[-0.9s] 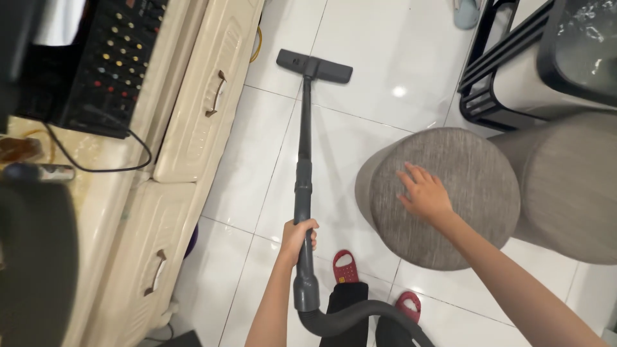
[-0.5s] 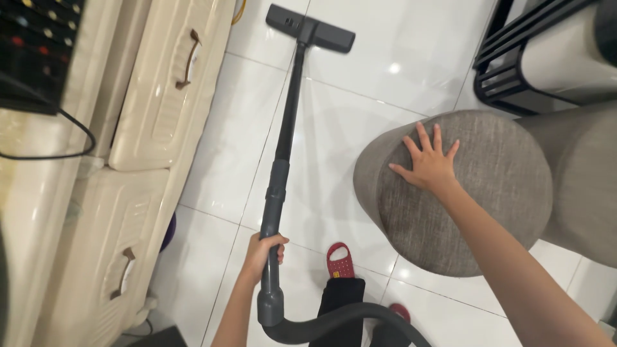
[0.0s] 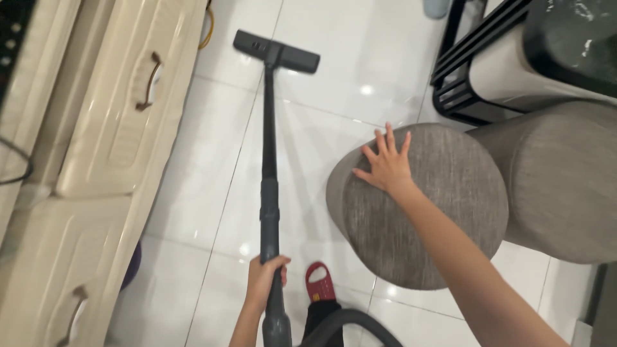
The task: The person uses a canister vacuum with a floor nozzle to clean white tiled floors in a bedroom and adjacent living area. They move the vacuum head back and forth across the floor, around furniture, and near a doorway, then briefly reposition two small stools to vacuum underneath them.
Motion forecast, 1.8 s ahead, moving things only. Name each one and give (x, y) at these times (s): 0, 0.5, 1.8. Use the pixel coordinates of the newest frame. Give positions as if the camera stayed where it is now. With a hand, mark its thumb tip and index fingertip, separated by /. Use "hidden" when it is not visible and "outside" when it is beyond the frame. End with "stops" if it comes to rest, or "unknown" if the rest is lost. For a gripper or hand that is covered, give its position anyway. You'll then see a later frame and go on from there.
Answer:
dark grey vacuum wand with floor nozzle: (270, 183) (277, 179) (322, 308)
round grey fabric stool: (422, 205) (427, 252) (460, 324)
left hand: (289, 259)/(283, 268) (299, 249)/(292, 253) outside
right hand: (353, 171)/(365, 149) (348, 249)/(349, 222) (367, 294)/(377, 266)

